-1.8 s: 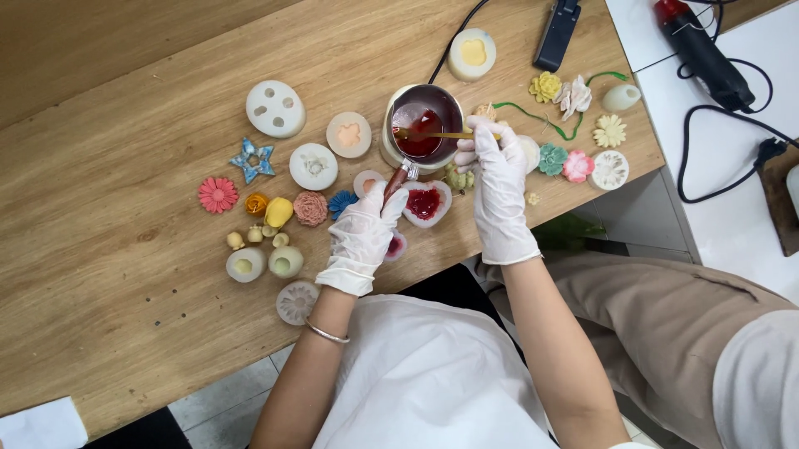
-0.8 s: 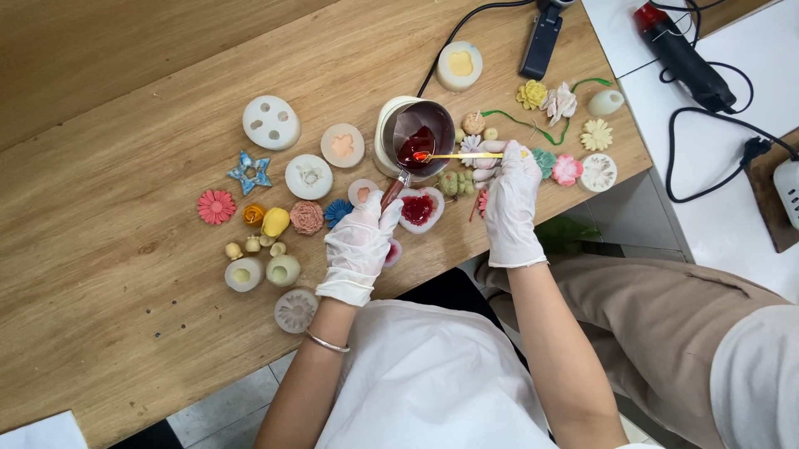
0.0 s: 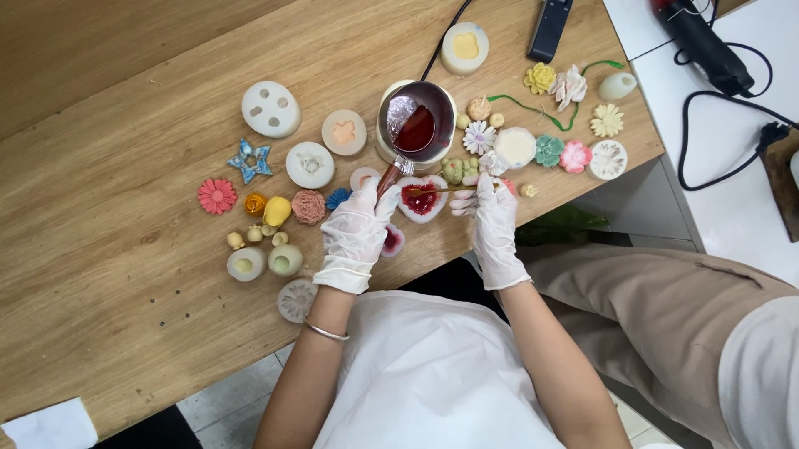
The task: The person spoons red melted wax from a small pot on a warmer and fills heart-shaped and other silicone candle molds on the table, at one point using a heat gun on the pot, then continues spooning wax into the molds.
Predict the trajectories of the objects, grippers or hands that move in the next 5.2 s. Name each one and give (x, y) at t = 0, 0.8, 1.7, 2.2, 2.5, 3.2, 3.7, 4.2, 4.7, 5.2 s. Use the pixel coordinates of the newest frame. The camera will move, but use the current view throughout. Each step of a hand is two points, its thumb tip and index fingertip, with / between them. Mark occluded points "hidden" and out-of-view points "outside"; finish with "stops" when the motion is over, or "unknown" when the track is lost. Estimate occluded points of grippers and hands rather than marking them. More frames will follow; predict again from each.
long gold spoon: (452, 190) (472, 143) (476, 182) (458, 192) (471, 193) (471, 149) (483, 164) (459, 190) (488, 178) (473, 145)
right hand: (487, 175)/(469, 181) (520, 131)/(497, 134) (529, 171)/(506, 172) (489, 177)/(471, 186) (518, 174)/(495, 185) (512, 136)/(496, 136) (538, 156)/(512, 156) (494, 180)/(474, 184) (549, 164)/(517, 168) (514, 132)/(497, 133)

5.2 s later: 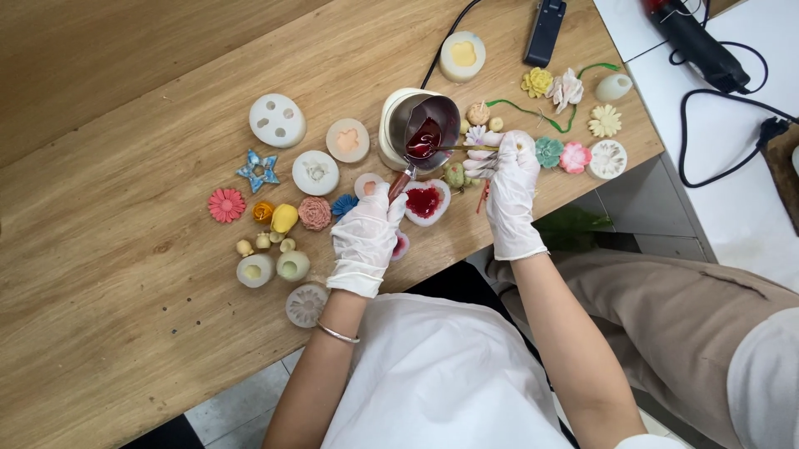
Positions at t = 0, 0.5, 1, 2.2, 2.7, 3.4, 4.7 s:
long gold spoon: (472, 148) (486, 168) (469, 195) (471, 147) (483, 187) (478, 186) (487, 174)
right hand: (512, 135)/(496, 136) (541, 159)/(517, 162) (510, 180)/(490, 188) (523, 134)/(502, 138) (535, 172)/(510, 177) (519, 164)/(503, 178) (538, 149)/(520, 157)

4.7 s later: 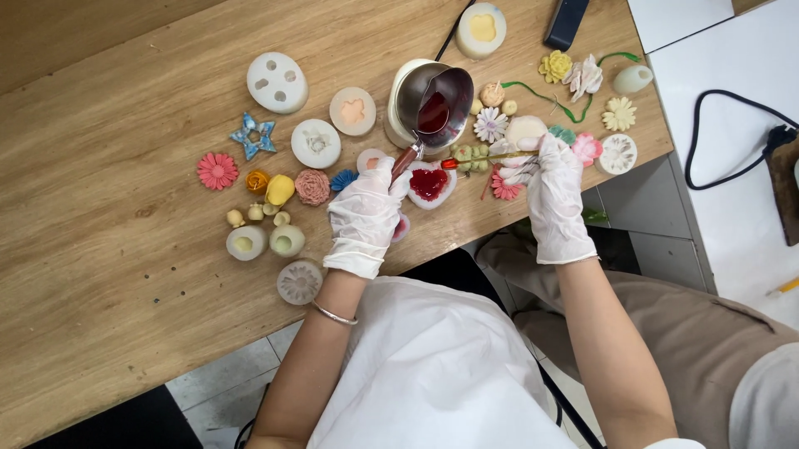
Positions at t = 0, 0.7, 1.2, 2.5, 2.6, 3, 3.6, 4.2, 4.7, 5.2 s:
long gold spoon: (494, 157) (479, 170) (492, 118) (480, 177) (482, 174) (510, 149) (475, 98) (481, 127) (450, 150) (457, 152)
left hand: (409, 177)/(394, 176) (409, 178)/(393, 164) (409, 180)/(394, 172) (412, 177)/(397, 177) (412, 177)/(398, 174) (415, 175)/(398, 174) (424, 168)/(408, 169) (411, 166)/(392, 166) stops
right hand: (550, 135)/(530, 142) (509, 145)/(499, 157) (558, 109)/(526, 111) (519, 161)/(501, 169) (511, 161)/(496, 166) (559, 131)/(534, 141) (515, 71)/(495, 85) (528, 88)/(505, 106) (470, 126)/(456, 139) (474, 137)/(463, 144)

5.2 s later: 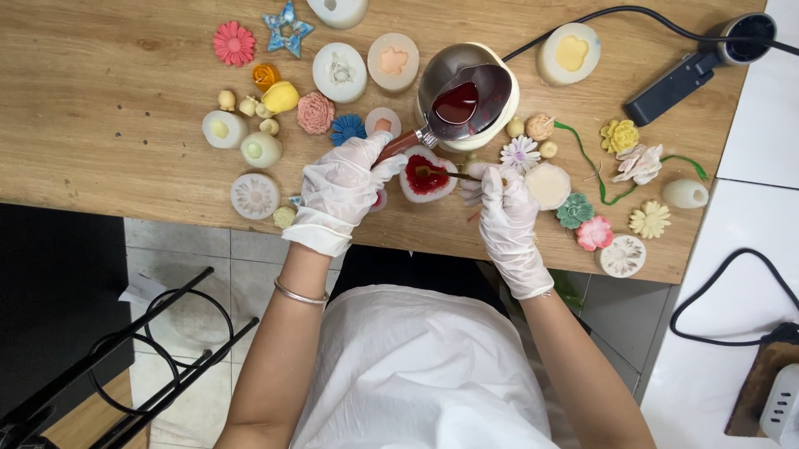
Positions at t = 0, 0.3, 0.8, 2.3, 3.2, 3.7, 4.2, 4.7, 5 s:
long gold spoon: (464, 176) (519, 152) (512, 120) (511, 149) (510, 158) (494, 187) (476, 192) (533, 135) (520, 130)
left hand: (404, 160)/(388, 147) (405, 161)/(391, 147) (405, 163)/(391, 147) (404, 164)/(392, 151) (414, 163)/(402, 156) (415, 162)/(403, 157) (413, 162)/(400, 164) (410, 163)/(400, 162) (411, 163)/(398, 157)
right hand: (488, 172)/(476, 171) (587, 148)/(556, 151) (568, 116)/(540, 119) (572, 148)/(545, 149) (582, 155)/(547, 152) (548, 186)/(528, 185) (509, 189)/(496, 191) (598, 143)/(566, 142) (569, 132)/(545, 131)

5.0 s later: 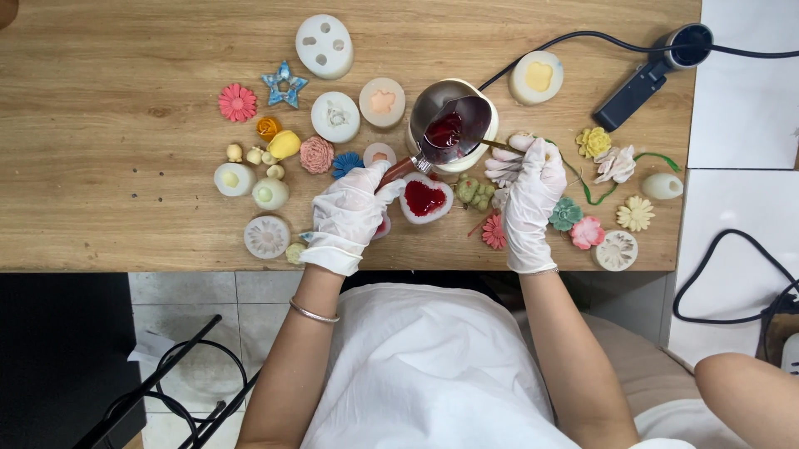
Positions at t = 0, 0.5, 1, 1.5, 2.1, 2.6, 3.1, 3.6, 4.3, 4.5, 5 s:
long gold spoon: (497, 145) (499, 167) (470, 195) (484, 179) (492, 135) (488, 155) (472, 201) (492, 181) (484, 145) (489, 145) (472, 198)
left hand: (405, 184)/(393, 181) (399, 178)/(387, 171) (397, 175)/(388, 168) (396, 175)/(384, 166) (395, 175)/(384, 167) (394, 173)/(385, 165) stops
right hand: (539, 141)/(519, 143) (561, 165)/(532, 166) (509, 178)/(500, 183) (520, 167)/(508, 175) (542, 130)/(522, 134) (549, 155)/(524, 156) (504, 198)/(490, 200) (545, 185)/(527, 184) (535, 148)/(513, 147) (547, 151)/(523, 148) (523, 195)/(503, 195)

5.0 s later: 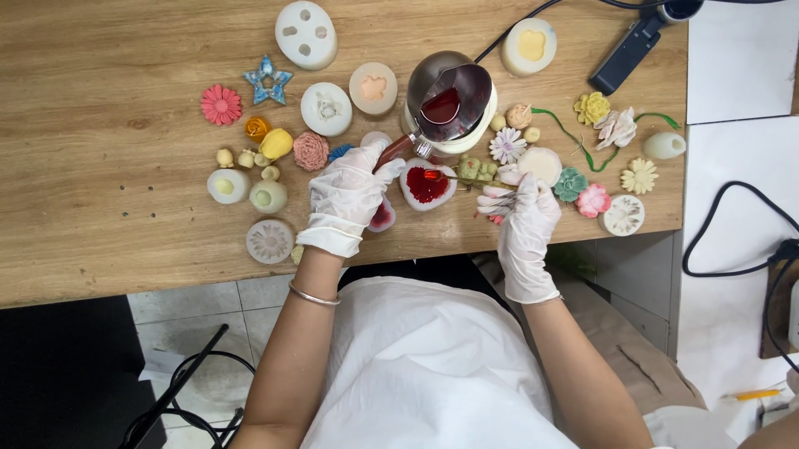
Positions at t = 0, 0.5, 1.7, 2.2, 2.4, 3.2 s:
long gold spoon: (479, 182) (453, 199) (491, 136) (468, 186) (460, 181) (508, 160)
right hand: (533, 173)/(512, 176) (463, 213)/(464, 204) (555, 141)/(528, 139) (520, 179)/(500, 176) (499, 174)/(478, 177) (574, 160)/(543, 157)

